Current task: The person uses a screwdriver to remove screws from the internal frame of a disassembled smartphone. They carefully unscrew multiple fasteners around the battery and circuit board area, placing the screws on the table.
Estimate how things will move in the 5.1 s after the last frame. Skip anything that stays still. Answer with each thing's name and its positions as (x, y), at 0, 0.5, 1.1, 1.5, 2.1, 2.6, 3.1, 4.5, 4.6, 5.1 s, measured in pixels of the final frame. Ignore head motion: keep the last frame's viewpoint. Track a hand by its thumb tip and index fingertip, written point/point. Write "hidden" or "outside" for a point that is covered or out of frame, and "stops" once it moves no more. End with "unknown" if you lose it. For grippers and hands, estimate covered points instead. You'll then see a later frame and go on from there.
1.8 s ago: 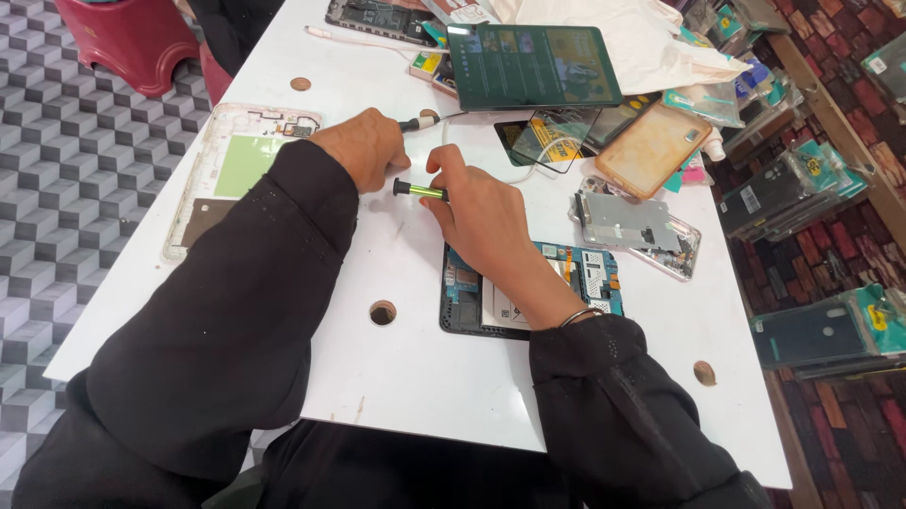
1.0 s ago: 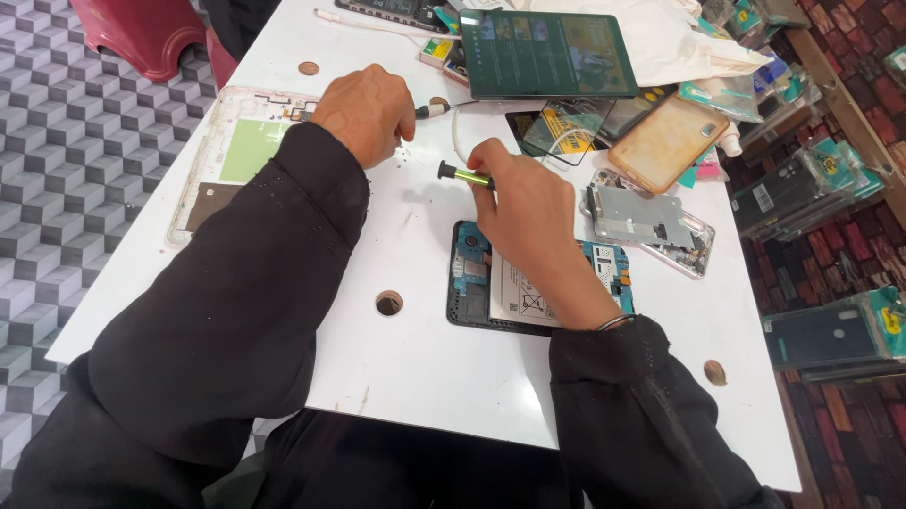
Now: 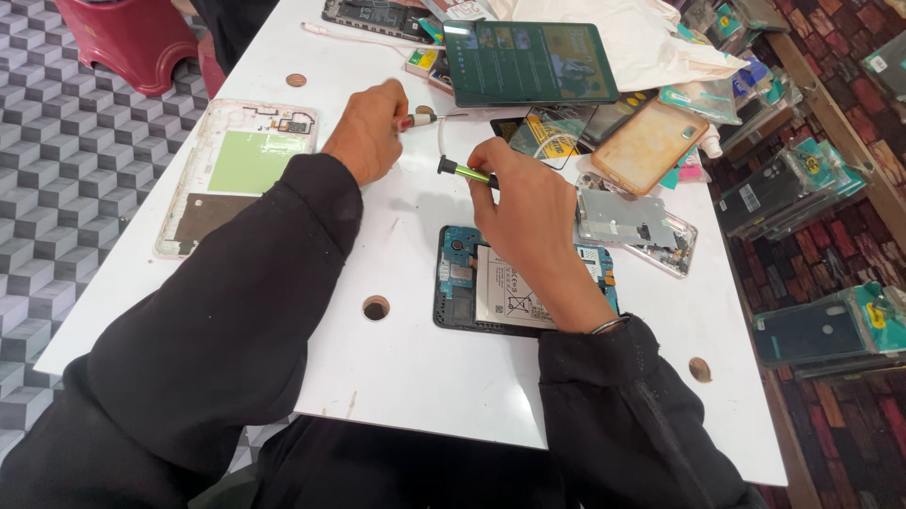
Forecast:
green and black precision screwdriver: (473, 174) (493, 161) (504, 157) (500, 165) (501, 172) (505, 167) (512, 164) (511, 180) stops
left hand: (395, 128)/(395, 119) (458, 146)/(439, 131) (464, 155)/(442, 143) (464, 166)/(444, 159) (466, 171)/(453, 160) (468, 163)/(462, 151) (470, 162)/(463, 146) (471, 184)/(466, 166) (471, 180)/(464, 162) (468, 179)/(460, 159)
right hand: (475, 174)/(478, 167) (478, 154)/(489, 142) (476, 161)/(475, 145) (478, 168)/(478, 160) (483, 173)/(483, 168) (482, 169)/(485, 160) (489, 163)/(488, 155) (488, 193)/(489, 175) stops

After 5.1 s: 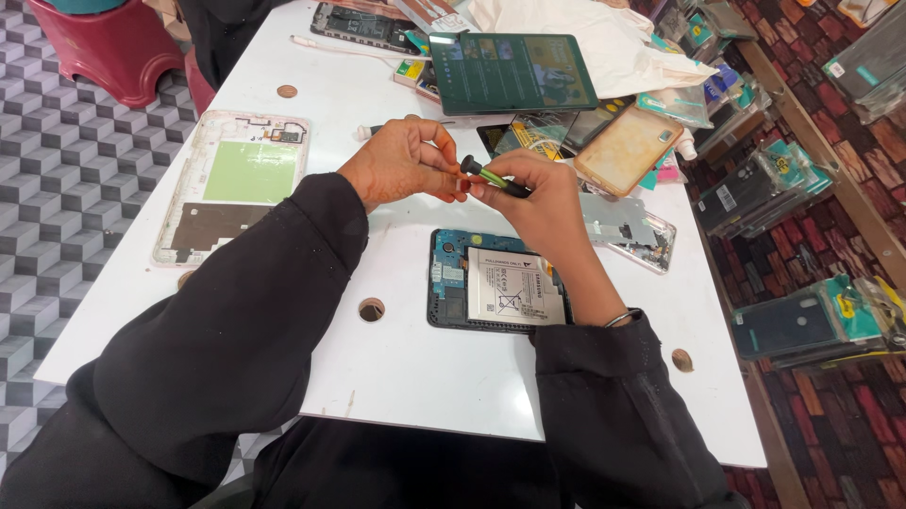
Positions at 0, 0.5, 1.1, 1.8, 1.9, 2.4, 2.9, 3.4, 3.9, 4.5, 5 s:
green and black precision screwdriver: (497, 180) (492, 178) (538, 148) (547, 151) (577, 142) (474, 223) (448, 248) (448, 248) (444, 242) (419, 254) (410, 259)
left hand: (457, 183)/(449, 164) (452, 181)/(448, 159) (448, 244)/(446, 213) (453, 258)/(452, 219) (452, 258)/(453, 219) (438, 249)/(461, 221) (432, 243)/(459, 217) (429, 242)/(459, 215) (424, 241)/(455, 218) (420, 228)/(458, 217) (427, 233)/(458, 217)
right hand: (476, 190)/(477, 177) (478, 182)/(486, 173) (511, 159)/(513, 160) (524, 176)/(524, 164) (550, 169)/(558, 140) (465, 254)/(466, 228) (437, 265)/(436, 244) (435, 267)/(435, 242) (439, 259)/(434, 239) (411, 268)/(409, 260) (406, 269)/(401, 257)

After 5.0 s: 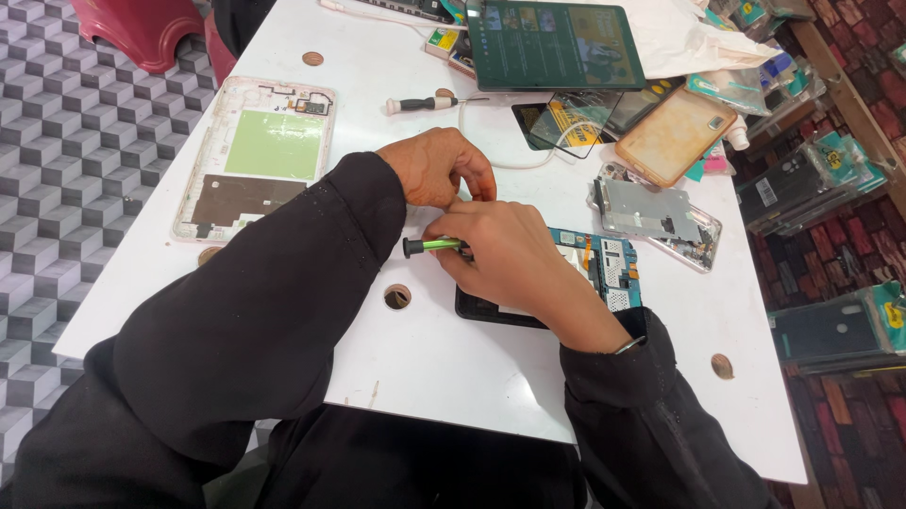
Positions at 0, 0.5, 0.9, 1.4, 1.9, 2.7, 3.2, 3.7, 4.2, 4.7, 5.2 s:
green and black precision screwdriver: (442, 245) (432, 248) (444, 236) (475, 229) (474, 233) (518, 156) (501, 176) (492, 180) (492, 180) (494, 195) (509, 206)
left hand: (457, 217)/(490, 202) (453, 214)/(490, 205) (456, 214)/(486, 203) (457, 224)/(485, 202) (455, 224)/(486, 200) (467, 232)/(487, 222) (470, 247)/(475, 218) (466, 245)/(477, 222) (464, 245)/(481, 222) (464, 243)/(473, 216) (420, 123)/(433, 112)
right hand: (437, 255)/(433, 242) (434, 257)/(430, 244) (450, 254)/(446, 241) (472, 249)/(462, 239) (470, 253)/(463, 245) (504, 178)/(504, 164) (495, 191)/(530, 117) (486, 195)/(515, 128) (484, 198)/(515, 132) (496, 212)/(520, 155) (506, 229)/(539, 181)

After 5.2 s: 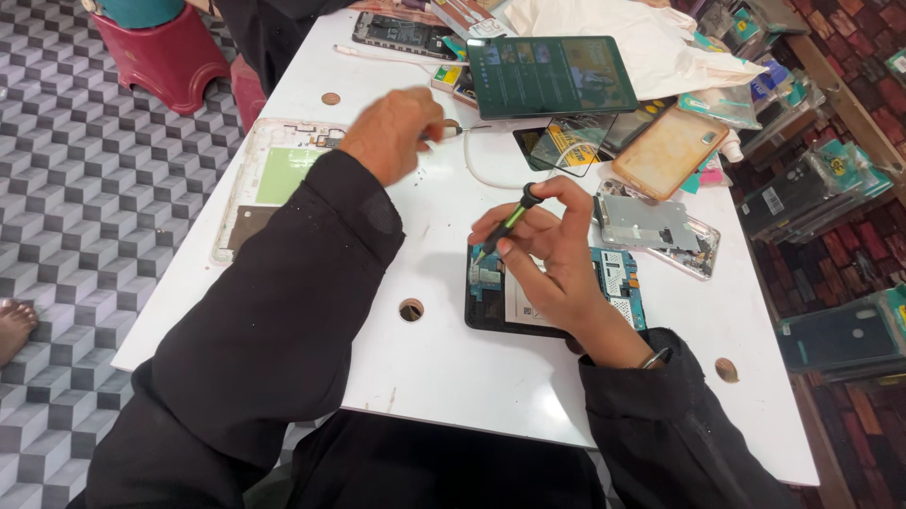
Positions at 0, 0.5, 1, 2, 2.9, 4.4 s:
left hand: (425, 150)/(436, 140) (443, 225)/(447, 215) (445, 222)/(448, 216) (446, 231)/(445, 221) (474, 203)/(468, 198) (468, 269)/(456, 253)
right hand: (506, 244)/(533, 199) (496, 249)/(519, 208) (473, 248)/(518, 192) (486, 236)/(512, 199) (490, 246)/(513, 195) (514, 247)/(502, 204)

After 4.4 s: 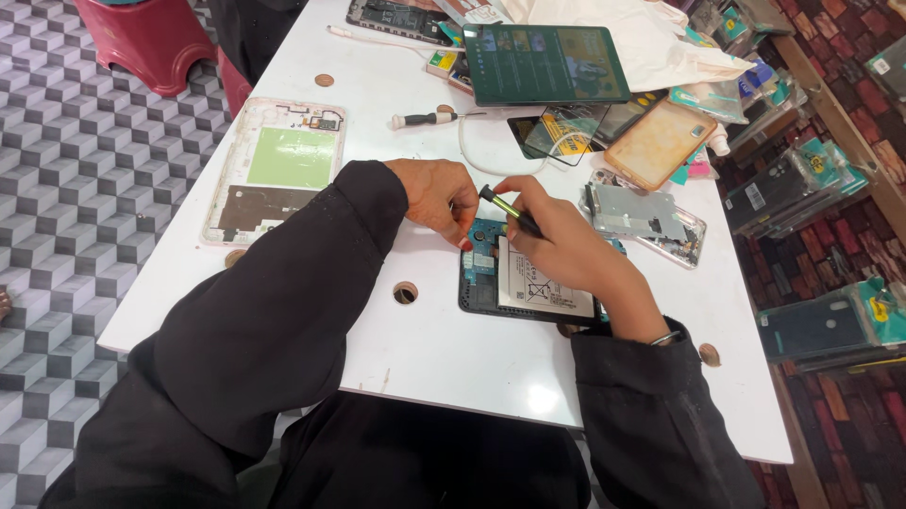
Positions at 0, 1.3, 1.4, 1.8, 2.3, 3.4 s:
green and black precision screwdriver: (512, 212) (566, 206) (561, 207) (643, 198) (633, 252) (602, 251)
opened smartphone with exposed battery and blue circuit board: (545, 273) (545, 273) (545, 273) (546, 276) (511, 290) (501, 288)
left hand: (465, 254)/(452, 239) (527, 207)/(518, 203) (531, 197)/(526, 197) (554, 321)/(584, 259) (526, 322)/(530, 285) (543, 325)/(560, 267)
right hand: (511, 234)/(501, 190) (542, 203)/(538, 189) (562, 207)/(547, 186) (625, 197)/(634, 176) (617, 260)/(618, 249) (597, 258)/(591, 245)

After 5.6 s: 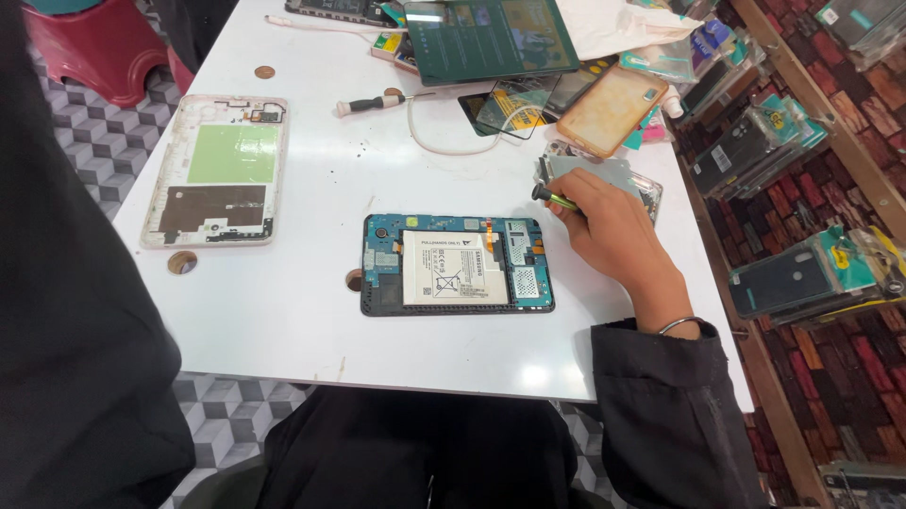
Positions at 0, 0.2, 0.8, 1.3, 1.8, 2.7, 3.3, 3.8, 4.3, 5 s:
green and black precision screwdriver: (561, 201) (567, 199) (565, 205) (561, 209) (552, 214) (548, 217) (551, 217) (553, 216) (594, 188) (591, 171)
right hand: (557, 205)/(555, 192) (569, 206)/(564, 189) (559, 210)/(554, 195) (558, 216)/(549, 201) (547, 221)/(545, 210) (543, 224)/(541, 215) (548, 223)/(546, 215) (551, 222)/(547, 214) (569, 181)/(563, 163) (576, 183)/(666, 116)

